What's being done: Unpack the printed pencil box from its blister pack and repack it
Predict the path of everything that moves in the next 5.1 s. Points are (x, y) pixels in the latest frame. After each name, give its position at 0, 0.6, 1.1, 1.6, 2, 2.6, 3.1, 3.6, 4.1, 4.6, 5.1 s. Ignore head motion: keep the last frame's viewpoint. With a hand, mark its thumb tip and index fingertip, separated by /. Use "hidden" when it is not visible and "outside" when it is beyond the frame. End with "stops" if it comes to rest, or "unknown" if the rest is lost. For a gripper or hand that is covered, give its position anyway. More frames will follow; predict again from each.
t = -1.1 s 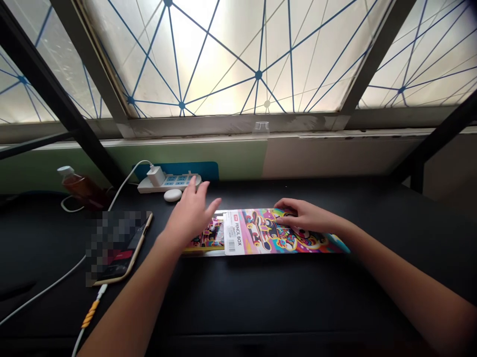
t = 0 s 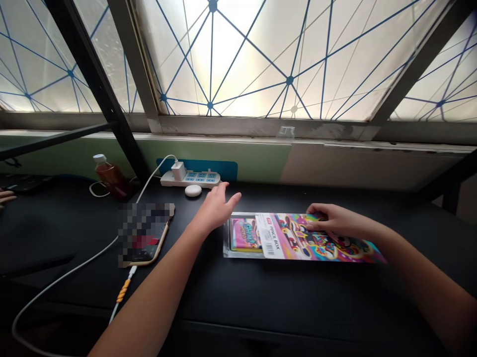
printed cardboard backing card: (317, 237) (281, 234) (285, 233) (277, 228) (275, 226) (274, 226) (263, 212) (262, 229) (256, 247) (269, 248) (276, 242)
clear plastic blister tray: (250, 238) hidden hidden hidden hidden hidden hidden (263, 216) (261, 227) (268, 227) (276, 224)
printed pencil box: (247, 234) hidden hidden hidden hidden hidden hidden (263, 216) (262, 225) (268, 225) (275, 221)
left hand: (241, 194)/(234, 186) (229, 187)/(234, 193) (246, 212)/(232, 217) (237, 197)/(237, 199) (231, 193)/(233, 201) (233, 199)/(231, 201) (209, 172)/(220, 181) (223, 215)/(241, 205) (234, 251)/(252, 212) (252, 249)/(252, 210) (256, 240)/(260, 202)
right hand: (304, 228)/(308, 224) (254, 222)/(256, 215) (312, 225)/(312, 224) (300, 218)/(300, 218) (305, 225)/(301, 216) (301, 224)/(299, 216) (293, 213)/(310, 207) (309, 239)/(320, 227) (293, 247)/(280, 212) (288, 251)/(277, 211) (289, 230)/(286, 207)

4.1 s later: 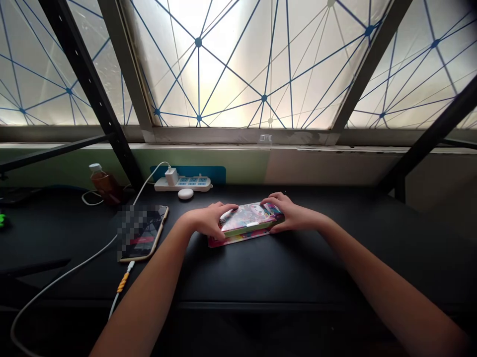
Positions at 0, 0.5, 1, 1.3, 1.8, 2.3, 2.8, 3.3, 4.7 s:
printed cardboard backing card: (242, 237) (252, 237) (258, 232) (259, 228) (253, 207) (252, 221) (263, 222) (287, 222) (316, 212)
clear plastic blister tray: (246, 219) (252, 219) (258, 215) (257, 212) (254, 216) (246, 220) (237, 223) (229, 226) (226, 213)
printed pencil box: (247, 217) (251, 217) (257, 214) (256, 210) (254, 216) hidden hidden hidden (223, 213)
left hand: (223, 240)/(238, 208) (238, 238)/(238, 206) (242, 231)/(244, 199) (252, 222)/(248, 189) (244, 223)/(241, 210) (243, 243)/(245, 206) (241, 245)/(241, 204) (247, 246)/(241, 204) (240, 219)/(242, 206)
right hand: (272, 233)/(262, 206) (268, 237)/(259, 206) (269, 220)/(267, 202) (269, 224)/(268, 201) (268, 223)/(260, 213) (257, 249)/(238, 221) (270, 252)/(252, 222) (250, 256)/(234, 219) (308, 220)/(292, 208)

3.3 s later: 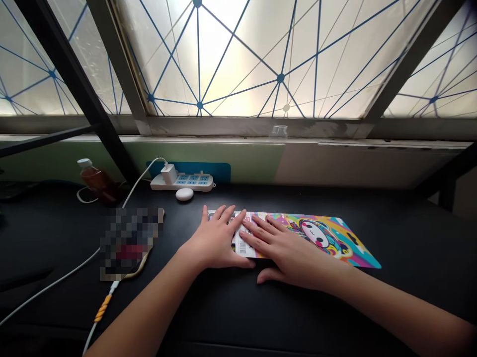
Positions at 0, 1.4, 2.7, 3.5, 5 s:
printed cardboard backing card: (306, 239) (351, 229) (237, 238) stops
clear plastic blister tray: (233, 241) (229, 224) (244, 213) stops
printed pencil box: hidden (225, 223) (240, 214) (251, 229) (246, 265)
left hand: (254, 267)/(247, 212) (246, 232)/(249, 214) (240, 219)/(235, 203) (221, 234)/(224, 216) (216, 292)/(206, 245)
right hand: (257, 281)/(239, 233) (335, 240)/(315, 226) (255, 221)/(255, 204) (290, 239)/(280, 224) (281, 282)/(270, 255)

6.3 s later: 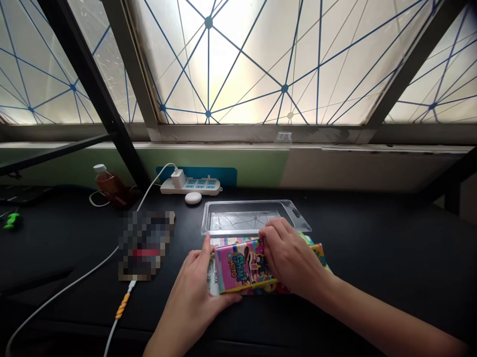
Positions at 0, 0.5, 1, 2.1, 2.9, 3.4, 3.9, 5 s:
printed cardboard backing card: (246, 241) (246, 241) (246, 241) (246, 241) (272, 268) (283, 278) (330, 248) (337, 239)
clear plastic blister tray: (253, 216) (253, 216) (253, 216) (253, 216) (246, 215) (241, 215) (235, 227) (231, 230)
printed pencil box: (265, 266) (269, 271) (269, 262) (251, 217) (243, 214) (238, 214) (233, 226) (229, 230)
left hand: (232, 291)/(209, 233) (222, 286)/(206, 234) (226, 283)/(209, 234) (220, 224)/(213, 208) (253, 215)/(245, 200) (248, 215)/(241, 201) (251, 213)/(245, 220) (265, 236)/(259, 218)
right hand: (264, 237)/(258, 241) (329, 303)/(312, 289) (316, 278)/(315, 240) (280, 233)/(277, 208) (276, 274)/(277, 250) (276, 258)/(287, 251) (311, 224)/(327, 235) (323, 214)/(330, 222)

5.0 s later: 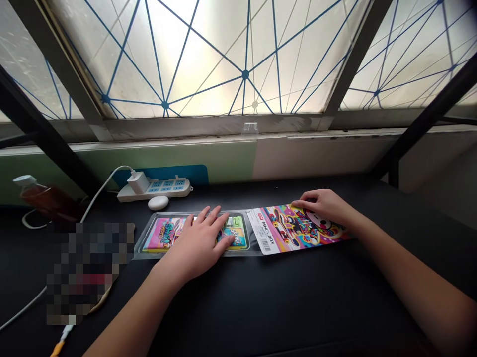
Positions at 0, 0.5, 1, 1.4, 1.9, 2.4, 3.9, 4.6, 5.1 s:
printed cardboard backing card: (302, 227) (272, 232) (271, 237) (258, 237) (238, 239) (234, 217) (237, 246) (243, 232) (240, 225)
clear plastic blister tray: (198, 235) (210, 238) (206, 238) (213, 229) (222, 216) (233, 201) (235, 224) (241, 224) (226, 229)
printed pencil box: (196, 234) (208, 236) (201, 237) (209, 228) (220, 215) (233, 201) (233, 222) (240, 225) (225, 231)
left hand: (233, 235)/(230, 215) (250, 227)/(243, 210) (191, 210)/(179, 198) (216, 211)/(211, 200) (207, 218)/(200, 223) (198, 200)/(181, 213) (211, 244)/(211, 205) (219, 234)/(220, 211) (228, 261)/(224, 215)
right hand: (291, 203)/(298, 209) (264, 207)/(272, 218) (268, 210)/(276, 220) (252, 212)/(261, 222) (245, 222)/(255, 221) (259, 203)/(272, 205) (252, 245)/(254, 209) (260, 231)/(259, 220) (239, 263)/(218, 230)

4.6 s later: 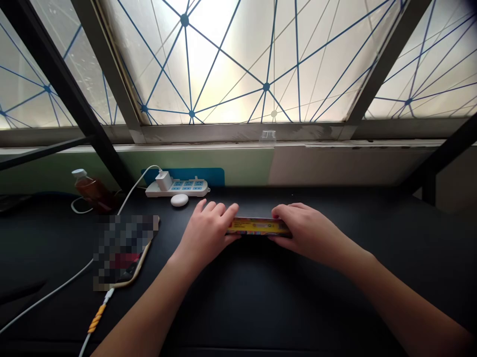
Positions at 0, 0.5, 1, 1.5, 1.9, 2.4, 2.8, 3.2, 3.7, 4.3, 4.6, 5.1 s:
printed cardboard backing card: (257, 233) (254, 227) (283, 227) (300, 226) (310, 226) (337, 207) (282, 236) (260, 263) (256, 269) stops
clear plastic blister tray: (255, 226) (240, 229) (227, 232) (235, 227) (229, 226) (224, 222) (234, 211) (245, 218) stops
printed pencil box: (255, 226) (240, 231) (228, 234) (232, 228) (227, 225) (223, 221) (234, 213) (241, 218) (242, 221) (241, 217) (238, 210) (248, 267)
left hand: (234, 233)/(236, 212) (241, 259)/(239, 216) (241, 257)/(237, 213) (241, 256)/(231, 211) (221, 224)/(223, 214) (214, 222)/(217, 212) (222, 215)/(223, 203) (236, 219)/(239, 211) (237, 222)/(244, 217) (238, 223)/(236, 205) (220, 215)/(218, 203) (217, 291)/(219, 257)
right hand: (273, 234)/(273, 223) (251, 262)/(234, 229) (267, 238)/(270, 231) (260, 248)/(250, 227) (284, 229)/(256, 221) (300, 216)/(271, 213) (258, 258)/(235, 245) (209, 311)/(212, 263) (247, 227)/(247, 232) (251, 229)/(254, 208) (257, 215)/(255, 204) (285, 293)/(272, 279)

